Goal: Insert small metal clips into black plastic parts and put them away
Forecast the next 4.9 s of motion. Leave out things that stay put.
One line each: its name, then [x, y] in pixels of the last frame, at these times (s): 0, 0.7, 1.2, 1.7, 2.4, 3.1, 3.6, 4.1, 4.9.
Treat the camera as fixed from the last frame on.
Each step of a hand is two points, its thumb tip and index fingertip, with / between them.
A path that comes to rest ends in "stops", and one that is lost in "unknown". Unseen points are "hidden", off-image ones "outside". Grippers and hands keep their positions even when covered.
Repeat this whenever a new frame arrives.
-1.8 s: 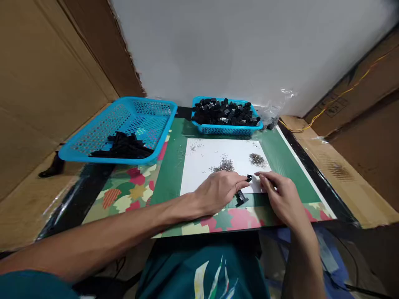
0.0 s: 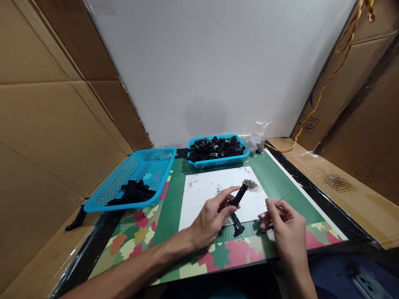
black plastic part: [239, 196] [191, 132] [193, 140] [182, 146] hidden hidden hidden hidden hidden
black plastic part: hidden hidden hidden hidden hidden hidden [125, 173] [155, 167] [221, 216]
thin metal tool: [265, 214] [268, 204] [267, 205] [271, 209] [270, 209] [269, 209] [286, 199] hidden hidden
left hand: [237, 206]/[239, 188] [195, 132]/[192, 135] [196, 137]/[194, 136] [184, 143]/[183, 144] [194, 144]/[192, 141] [150, 195]/[145, 189] [138, 178]/[128, 182] [148, 162]/[153, 162] [238, 197]/[236, 203]
right hand: [265, 199]/[266, 209] [259, 203]/[260, 215] [257, 205]/[260, 216] [262, 207]/[264, 221] [261, 208]/[264, 224] [259, 210]/[262, 224] [280, 202]/[275, 206] [260, 196]/[258, 199] [257, 203]/[256, 207]

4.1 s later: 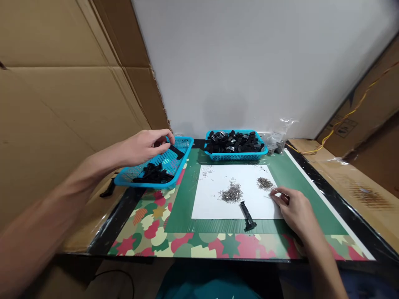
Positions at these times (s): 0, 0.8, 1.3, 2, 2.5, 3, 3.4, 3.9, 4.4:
black plastic part: [175, 150] [234, 206] [238, 214] [240, 203] [237, 206] [236, 192] [228, 178] [251, 196] [258, 206]
left hand: [170, 145]/[173, 146] [254, 190]/[249, 196] [260, 203]/[254, 208] [258, 204]/[253, 209] [252, 198]/[259, 193] [249, 194]/[250, 181] [239, 188]/[237, 175] [253, 201]/[259, 196] [262, 219]/[261, 213]
right hand: [273, 194]/[270, 196] [273, 200]/[270, 203] [261, 205]/[258, 207] [259, 207]/[256, 201] [261, 207]/[260, 208] [270, 204]/[271, 204] [270, 203]/[272, 203] [277, 202]/[278, 203] [266, 205]/[267, 209]

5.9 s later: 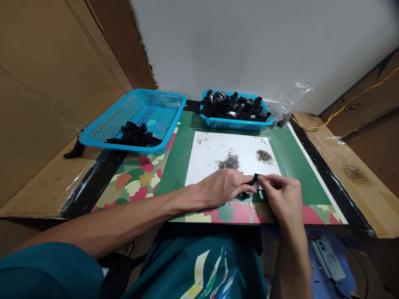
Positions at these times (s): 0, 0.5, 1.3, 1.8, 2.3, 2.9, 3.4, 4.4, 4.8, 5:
black plastic part: [252, 180] [252, 181] [252, 181] [253, 180] [252, 181] [253, 181] [254, 180] [255, 168] [229, 136] [233, 143]
thin metal tool: hidden hidden hidden hidden [269, 173] [264, 174] [263, 173] [289, 174] hidden hidden
left hand: [256, 192]/[254, 187] [255, 191]/[251, 189] [256, 191]/[253, 188] [258, 190]/[255, 185] [257, 191]/[255, 184] [255, 193]/[253, 187] [255, 191]/[254, 185] [246, 179]/[256, 158] [236, 150]/[226, 149] [238, 157]/[229, 156]
right hand: [259, 176]/[258, 181] [260, 179]/[257, 178] [260, 177]/[260, 182] [262, 179]/[258, 181] [269, 177]/[262, 176] [265, 166]/[273, 170] [262, 166]/[269, 172] [283, 172]/[277, 176] [251, 165]/[249, 168] [241, 163]/[239, 164]

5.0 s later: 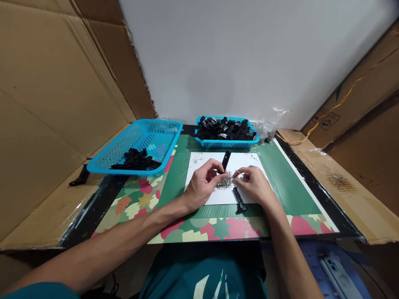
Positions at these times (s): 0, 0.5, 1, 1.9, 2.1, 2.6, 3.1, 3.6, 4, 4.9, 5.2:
black plastic part: [225, 162] [227, 163] [227, 168] [225, 167] [226, 168] [227, 168] [221, 162] [222, 162] [233, 173] [233, 177] [232, 168]
thin metal tool: hidden hidden hidden hidden hidden hidden hidden hidden hidden [235, 190] [246, 194]
left hand: [230, 174]/[223, 173] [231, 176]/[225, 175] [228, 180]/[230, 181] [228, 180]/[234, 181] [228, 180]/[234, 181] [230, 182]/[232, 181] [226, 174]/[227, 175] [225, 172]/[228, 174] [236, 185]/[235, 189] [231, 181]/[228, 191] [231, 182]/[233, 181]
right hand: [236, 179]/[235, 180] [242, 179]/[241, 181] [237, 177]/[240, 183] [239, 175]/[242, 181] [239, 173]/[241, 178] [231, 179]/[235, 179] [234, 191]/[235, 189] [233, 191]/[233, 197] [236, 185]/[237, 189] [237, 186]/[232, 190] [244, 188]/[242, 192]

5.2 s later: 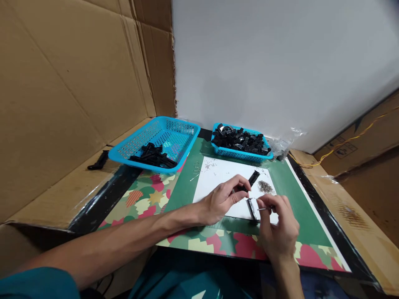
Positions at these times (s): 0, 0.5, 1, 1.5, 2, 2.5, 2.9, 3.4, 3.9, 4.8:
black plastic part: [252, 179] [258, 199] [260, 203] [262, 202] [264, 201] [263, 198] [264, 199] [266, 206] [262, 202] [245, 213]
thin metal tool: [262, 208] [266, 236] [285, 241] [286, 245] [284, 243] [285, 248] [283, 247] [287, 240] [282, 232] [256, 203]
left hand: [250, 193]/[250, 192] [257, 216]/[258, 196] [256, 223]/[260, 208] [258, 221]/[259, 205] [261, 208]/[263, 209] [260, 213]/[261, 200] [258, 216]/[261, 200] [258, 216]/[264, 209] [256, 202]/[261, 201] [237, 215]/[237, 211]
right hand: [260, 202]/[259, 206] [260, 211]/[257, 212] [255, 216]/[256, 216] [254, 214]/[257, 217] [256, 213]/[257, 212] [259, 214]/[259, 214] [260, 215]/[259, 217] [256, 218]/[260, 219] [261, 208]/[254, 208] [260, 204]/[247, 195]

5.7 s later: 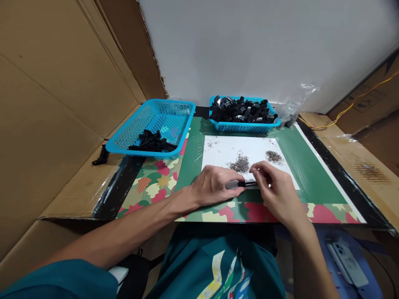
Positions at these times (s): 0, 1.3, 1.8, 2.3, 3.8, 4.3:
black plastic part: [247, 184] [241, 185] [245, 185] [249, 180] [244, 164] [248, 168]
thin metal tool: hidden hidden [256, 176] hidden [259, 185] [257, 192]
left hand: [242, 187]/[245, 182] [240, 188]/[245, 184] [243, 189]/[244, 184] [245, 186]/[245, 180] [237, 175]/[236, 174] [242, 179]/[240, 180]
right hand: [252, 170]/[250, 178] [247, 189]/[250, 194] [256, 183]/[248, 184] [271, 172]/[265, 174] [254, 177]/[250, 179] [255, 183]/[246, 183]

